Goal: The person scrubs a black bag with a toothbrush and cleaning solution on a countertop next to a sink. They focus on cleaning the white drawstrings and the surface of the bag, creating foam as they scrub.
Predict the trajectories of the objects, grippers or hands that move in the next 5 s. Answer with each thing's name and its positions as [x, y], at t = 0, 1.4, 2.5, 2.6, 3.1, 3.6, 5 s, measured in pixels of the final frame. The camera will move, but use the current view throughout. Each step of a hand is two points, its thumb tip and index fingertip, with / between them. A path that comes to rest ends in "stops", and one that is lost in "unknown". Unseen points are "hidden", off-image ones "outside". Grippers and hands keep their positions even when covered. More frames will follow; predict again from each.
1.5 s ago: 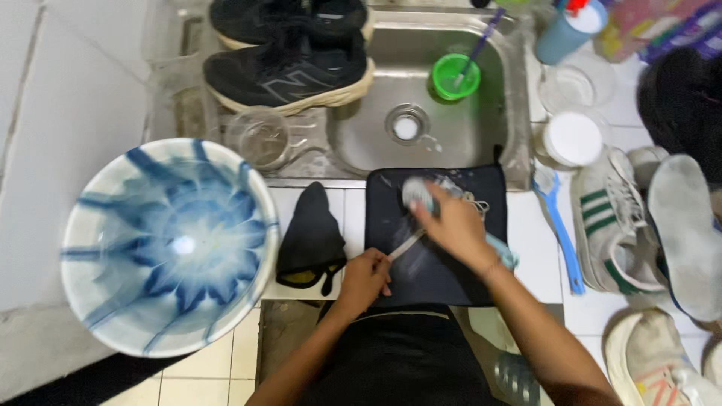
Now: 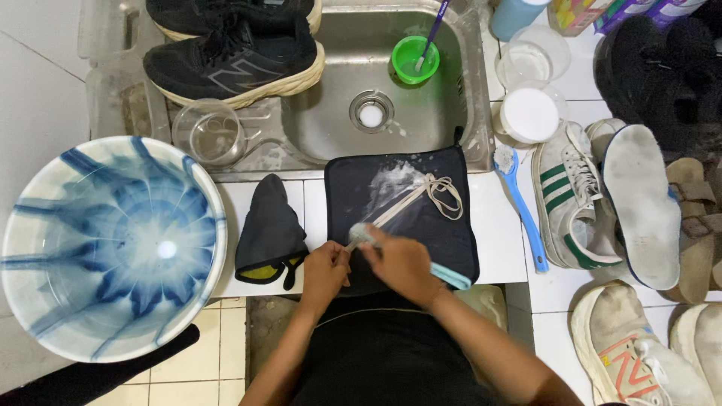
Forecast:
teal scrub brush with white bristles: [408, 257] [427, 246] [436, 247] [403, 267] [481, 210] [418, 255] [435, 218]
white shoelaces: [404, 204] [407, 201] [384, 220] [399, 210] [398, 212] [405, 208] [381, 220]
left hand: [346, 253]/[352, 259] [345, 250]/[352, 260] [338, 261]/[340, 255] [343, 263]/[340, 259] [341, 264]/[337, 267] [341, 268]/[338, 270] [342, 248]/[348, 266]
right hand: [363, 247]/[369, 230] [383, 233]/[389, 216] [400, 228]/[410, 207] [357, 260]/[358, 233] [472, 176]/[472, 175] [373, 251]/[376, 231] [385, 227]/[395, 193]

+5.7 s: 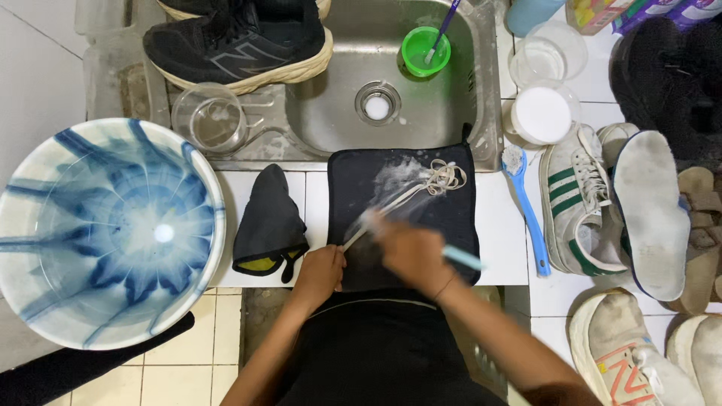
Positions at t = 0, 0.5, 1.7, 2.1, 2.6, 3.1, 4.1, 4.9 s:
teal scrub brush with white bristles: [422, 242] [438, 224] [462, 206] [419, 255] [416, 252] [423, 241] [415, 187] [431, 207]
white shoelaces: [400, 200] [384, 207] [407, 192] [410, 199] [403, 203] [392, 204] [387, 218] [399, 217]
left hand: [341, 252]/[347, 278] [343, 247]/[349, 272] [385, 213]/[374, 213] [359, 232]/[356, 230] [338, 267]/[335, 274] [334, 272]/[332, 277] [352, 259]/[360, 252] [357, 264]/[356, 259]
right hand: [377, 244]/[379, 230] [396, 221]/[397, 205] [425, 188]/[433, 166] [374, 248]/[374, 223] [371, 248]/[364, 230] [385, 243]/[370, 219] [395, 184]/[414, 171] [417, 209]/[424, 195]

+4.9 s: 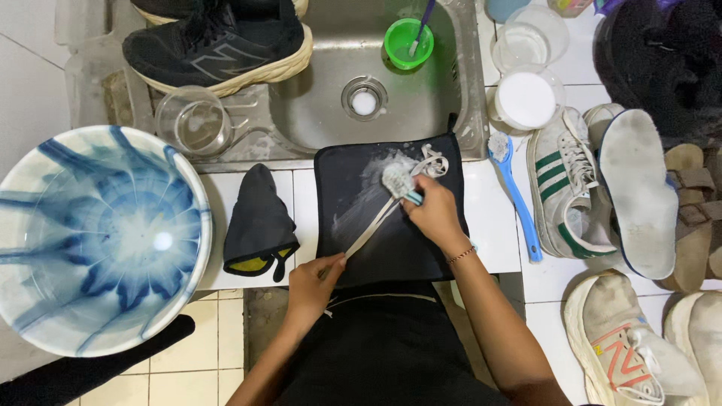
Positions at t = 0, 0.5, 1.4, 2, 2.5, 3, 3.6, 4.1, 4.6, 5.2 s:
teal scrub brush with white bristles: [417, 200] [405, 245] [415, 228] [392, 259] [390, 257] [401, 247] [459, 174] [400, 219] [440, 170] [456, 193]
white shoelaces: [386, 211] [393, 199] [385, 194] [387, 193] [386, 195] [386, 196] [381, 209] [353, 230] [378, 204] [375, 197]
left hand: [345, 260]/[344, 255] [333, 263]/[334, 265] [333, 260]/[333, 264] [331, 261]/[330, 266] [328, 259]/[328, 265] [332, 259]/[330, 269] [333, 261]/[333, 271] [316, 249]/[320, 249] [341, 236]/[348, 249] [335, 251]/[344, 260]
right hand: [403, 202]/[410, 188] [359, 250]/[356, 223] [371, 217]/[378, 203] [344, 264]/[346, 251] [343, 262]/[332, 237] [347, 252]/[336, 229] [432, 171]/[445, 155] [366, 238]/[380, 238] [409, 171]/[429, 182] [405, 195]/[418, 193]

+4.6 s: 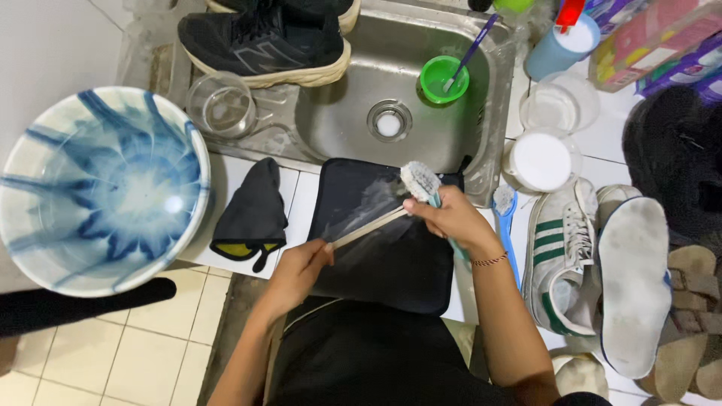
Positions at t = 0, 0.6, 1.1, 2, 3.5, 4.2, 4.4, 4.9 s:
teal scrub brush with white bristles: [437, 210] [449, 236] [438, 225] [434, 231] [395, 237] [381, 252] [389, 250] [404, 249]
white shoelaces: [370, 227] [374, 218] [370, 223] [365, 228] [350, 237] [373, 213] [377, 213] [359, 229]
left hand: [327, 247]/[331, 262] [322, 260]/[329, 271] [319, 256]/[325, 274] [323, 261]/[327, 279] [349, 231]/[353, 243] [326, 249]/[328, 264] [319, 252]/[325, 268] [320, 262]/[327, 272]
right hand: [407, 203]/[423, 219] [399, 225]/[413, 226] [398, 211]/[398, 186] [391, 219]/[391, 195] [370, 242]/[366, 224] [337, 249]/[336, 225] [345, 242]/[343, 218] [358, 241]/[367, 227]

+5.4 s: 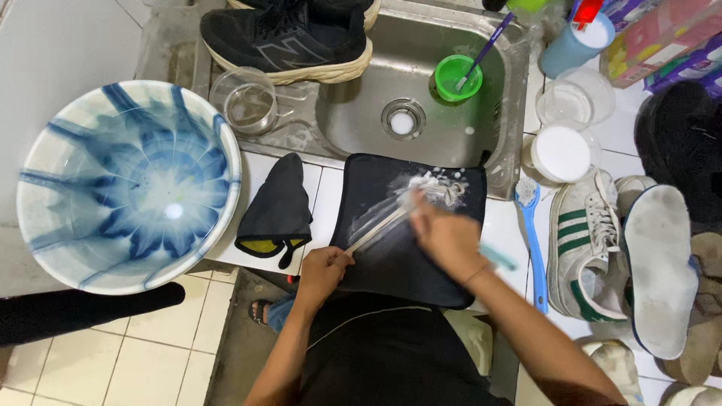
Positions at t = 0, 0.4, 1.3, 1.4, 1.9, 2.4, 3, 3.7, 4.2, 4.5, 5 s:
teal scrub brush with white bristles: [457, 232] [421, 255] [430, 242] [469, 220] [471, 219] [469, 220] [455, 203] [416, 269] [410, 266] [476, 221] [473, 217]
white shoelaces: [386, 222] [401, 210] [402, 208] [391, 218] [391, 217] [389, 218] [389, 221] [403, 210] [400, 212] [388, 221] [384, 220]
left hand: [348, 256]/[353, 264] [347, 255]/[351, 264] [343, 258]/[348, 265] [344, 259]/[349, 266] [343, 256]/[350, 264] [343, 259]/[350, 266] [339, 255]/[349, 267] [347, 272]/[346, 271] [337, 272]/[339, 274] stops
right hand: [410, 218]/[413, 200] [382, 248]/[379, 227] [381, 236]/[382, 218] [431, 210]/[428, 183] [433, 210]/[437, 188] [428, 207]/[433, 184] [425, 201]/[435, 197] [373, 266]/[372, 237] [363, 271]/[360, 253] [433, 206]/[433, 186] [427, 201]/[425, 176]

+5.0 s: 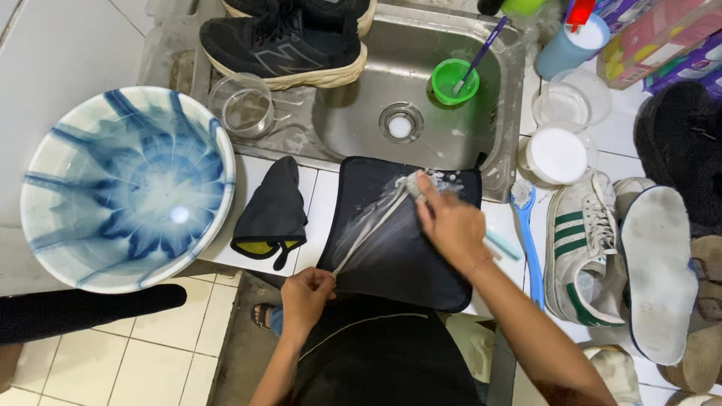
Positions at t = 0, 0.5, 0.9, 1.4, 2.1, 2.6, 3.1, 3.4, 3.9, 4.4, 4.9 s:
teal scrub brush with white bristles: [463, 219] [467, 222] [411, 249] [406, 258] [458, 212] [409, 269] [422, 258] [422, 251] [408, 266] [446, 234] [446, 222]
white shoelaces: [377, 223] [379, 222] [389, 214] [390, 214] [398, 212] [396, 222] [393, 217] [387, 213] [376, 224] [374, 233] [374, 229]
left hand: [329, 281]/[333, 281] [331, 278]/[333, 283] [334, 276]/[336, 280] [334, 279]/[332, 282] [370, 246]/[361, 244] [348, 270]/[343, 288] [352, 271]/[345, 280] [351, 270]/[347, 278] [349, 273]/[346, 273] [348, 273]/[344, 280] [346, 277]/[343, 286]
right hand: [417, 203]/[415, 178] [427, 203]/[427, 176] [367, 241]/[366, 211] [372, 254]/[350, 236] [434, 192]/[444, 169] [366, 272]/[363, 256] [384, 260]/[373, 239] [384, 252]/[378, 236] [363, 271]/[360, 255] [410, 222]/[415, 202] [408, 212]/[404, 187]

